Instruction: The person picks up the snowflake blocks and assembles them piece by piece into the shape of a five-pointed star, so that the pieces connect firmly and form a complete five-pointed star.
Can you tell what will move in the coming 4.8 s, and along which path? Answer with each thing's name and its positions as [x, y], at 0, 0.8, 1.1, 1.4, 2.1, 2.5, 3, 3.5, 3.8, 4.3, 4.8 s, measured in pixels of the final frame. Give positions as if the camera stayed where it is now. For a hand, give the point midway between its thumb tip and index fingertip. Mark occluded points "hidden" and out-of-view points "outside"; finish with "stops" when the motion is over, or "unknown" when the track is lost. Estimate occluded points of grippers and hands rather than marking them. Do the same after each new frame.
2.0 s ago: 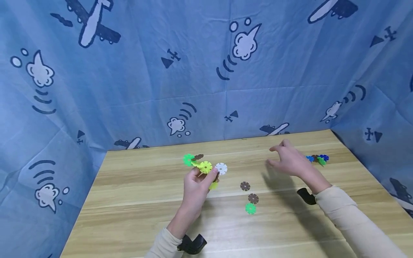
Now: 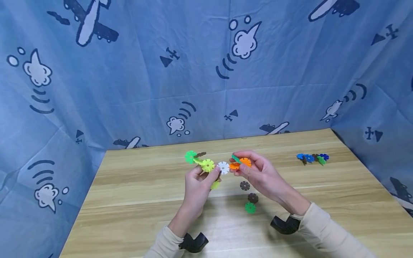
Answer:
yellow, white and green snowflake block assembly: [208, 166] [208, 166] [209, 167] [209, 166] [216, 166] [220, 168] [219, 168] [217, 167] [217, 168] [220, 168] [222, 170]
orange and green snowflake block segment: [240, 163] [238, 165] [239, 166] [239, 164] [246, 161] [247, 160] [249, 162] [248, 163] [249, 164] [250, 164] [248, 169]
brown snowflake block: [245, 186] [245, 186] [245, 186] [245, 186] [245, 186] [245, 186] [245, 186] [245, 186] [245, 185] [249, 152] [227, 154]
left hand: [226, 168] [226, 168] [228, 169] [229, 168] [213, 156] [214, 157] [218, 159] [216, 161] [216, 161] [218, 162] [220, 162]
right hand: [243, 161] [241, 163] [241, 164] [242, 163] [249, 160] [251, 159] [252, 160] [248, 183] [250, 187] [260, 153] [237, 151]

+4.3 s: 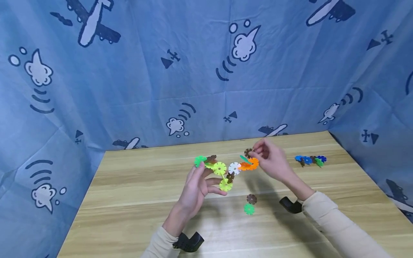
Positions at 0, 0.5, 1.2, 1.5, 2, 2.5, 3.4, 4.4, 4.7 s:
yellow, white and green snowflake block assembly: [219, 168] [221, 171] [223, 172] [224, 173] [227, 177] [229, 178] [231, 183] [230, 186] [230, 187]
orange and green snowflake block segment: [249, 164] [248, 169] [246, 172] [247, 174] [249, 177] [252, 178] [249, 165] [255, 170] [256, 171]
brown snowflake block: [248, 153] [228, 154] [224, 158] [223, 159] [226, 164] [227, 163] [225, 171] stops
left hand: [218, 162] [220, 163] [222, 162] [224, 162] [227, 168] [229, 167] [233, 171] stops
right hand: [258, 154] [237, 152] [232, 155] [232, 156] [234, 162] [234, 160] [234, 168] [307, 150] [304, 158]

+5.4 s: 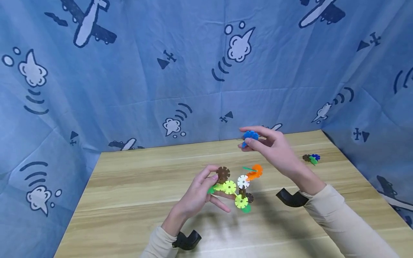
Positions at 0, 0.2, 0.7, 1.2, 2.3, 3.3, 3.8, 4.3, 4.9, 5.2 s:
yellow, white and green snowflake block assembly: [230, 187] [229, 188] [229, 188] [228, 188] [223, 181] [227, 183] [229, 184] [228, 186] [224, 185] [222, 182]
orange and green snowflake block segment: [254, 173] [252, 175] [248, 178] [245, 178] [246, 165] [246, 161] [246, 162] [245, 163] [242, 164] [240, 160]
brown snowflake block: [223, 173] [224, 173] [225, 174] [223, 175] [218, 168] [219, 174] [220, 175] [218, 177] [214, 175] [212, 173]
light blue and brown snowflake block segment: [250, 138] [232, 151] [222, 157] [219, 159] [212, 153] [213, 160] [214, 162] [212, 165] [205, 163] [202, 163]
left hand: [230, 173] [231, 174] [232, 173] [231, 173] [225, 168] [224, 165] [223, 162] [222, 163] [218, 161] [215, 160]
right hand: [249, 136] [236, 147] [229, 159] [226, 162] [247, 149] [251, 158] [252, 160] [251, 162] [254, 155] [258, 151]

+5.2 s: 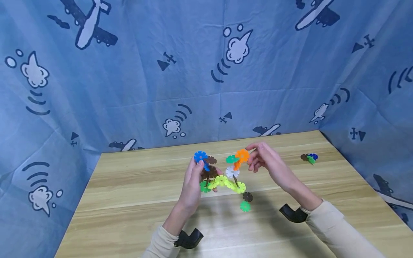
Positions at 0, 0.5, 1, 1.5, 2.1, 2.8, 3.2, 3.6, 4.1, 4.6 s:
yellow, white and green snowflake block assembly: [221, 181] [219, 178] [219, 178] [222, 179] [224, 180] [228, 182] [230, 183] stops
brown snowflake block: [212, 172] [208, 168] [210, 170] [212, 170] [215, 171] [218, 173] [220, 174] stops
green snowflake block: [245, 206] [245, 206] [243, 206] [252, 144] [225, 159] [226, 161] [228, 162] [226, 165] stops
left hand: [215, 159] [210, 155] [213, 155] [217, 155] [221, 157] [223, 158] [225, 159] [224, 160] stops
right hand: [256, 150] [250, 203] [251, 206] [257, 147] [233, 161] [235, 165] [236, 166] [249, 150] [265, 149] [300, 150]

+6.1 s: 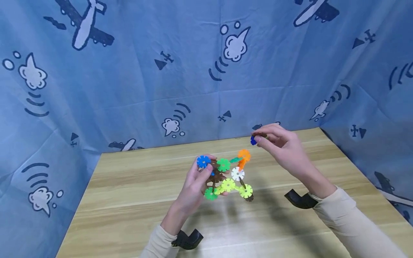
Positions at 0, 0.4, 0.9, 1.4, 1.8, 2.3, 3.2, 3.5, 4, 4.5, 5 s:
yellow, white and green snowflake block assembly: [228, 185] [227, 185] [227, 185] [229, 185] [228, 185] [225, 182] [234, 182] [240, 185] [239, 190] stops
orange and green snowflake block segment: [243, 158] [238, 165] [239, 165] [243, 161] [243, 158] [238, 153] [237, 145] [234, 150] [229, 157] [230, 158] [233, 159]
brown snowflake block: [218, 177] [215, 176] [217, 176] [218, 176] [218, 176] [214, 174] [221, 179] [227, 187] [226, 192] stops
light blue and brown snowflake block segment: [204, 162] [202, 162] [203, 162] [203, 162] [203, 163] [198, 161] [205, 172] [209, 182] [210, 189] [210, 188] [213, 193]
green snowflake block: [223, 165] [221, 165] [222, 165] [221, 164] [222, 165] [216, 162] [222, 166] [224, 173] [224, 180] [223, 180] [221, 182]
navy, brown and green snowflake block segment: [257, 139] [237, 155] [236, 157] [234, 156] [233, 155] [229, 153] [231, 153] [229, 159] [223, 166] [224, 166] [218, 167]
left hand: [221, 161] [219, 161] [220, 161] [222, 160] [221, 161] [216, 159] [222, 167] [227, 170] [233, 172] [231, 170] [227, 171]
right hand: [261, 138] [245, 154] [244, 156] [241, 156] [239, 154] [247, 148] [244, 155] [242, 160] [238, 167] [238, 168] [242, 168]

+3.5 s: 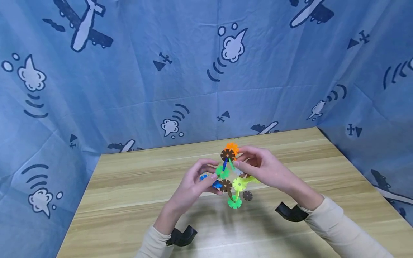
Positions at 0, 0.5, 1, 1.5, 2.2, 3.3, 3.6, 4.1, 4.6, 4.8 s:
yellow, white and green snowflake block assembly: [239, 184] [237, 189] [237, 190] [240, 190] [236, 189] [235, 187] [234, 185] [231, 184] stops
orange and green snowflake block segment: [232, 149] [228, 157] stops
brown snowflake block: [226, 186] [224, 191] [224, 191] [225, 193] [222, 191] [221, 189] [220, 188] stops
light blue and brown snowflake block segment: [208, 181] [209, 188] [209, 187] [212, 192] [209, 191] [207, 190] [206, 189] stops
green snowflake block: [223, 172] [223, 180] [222, 180] [220, 181] [214, 178] [211, 176] [210, 175] stops
navy, brown and green snowflake block segment: [227, 158] [222, 165] [223, 165] [216, 166] [208, 163] [203, 161] [202, 161] [199, 159] stops
brown snowflake block: [247, 196] [247, 196] [247, 196] [247, 196] [247, 196] [247, 196] [247, 196] [247, 196] [250, 190] [254, 150]
left hand: [226, 170] [232, 171] [230, 169] [225, 170] [217, 167] [215, 165] [214, 163] [211, 161] [210, 159] [213, 161]
right hand: [241, 159] [237, 166] [237, 167] [240, 167] [238, 169] [241, 166] [253, 151] [254, 197] [257, 189] [260, 156]

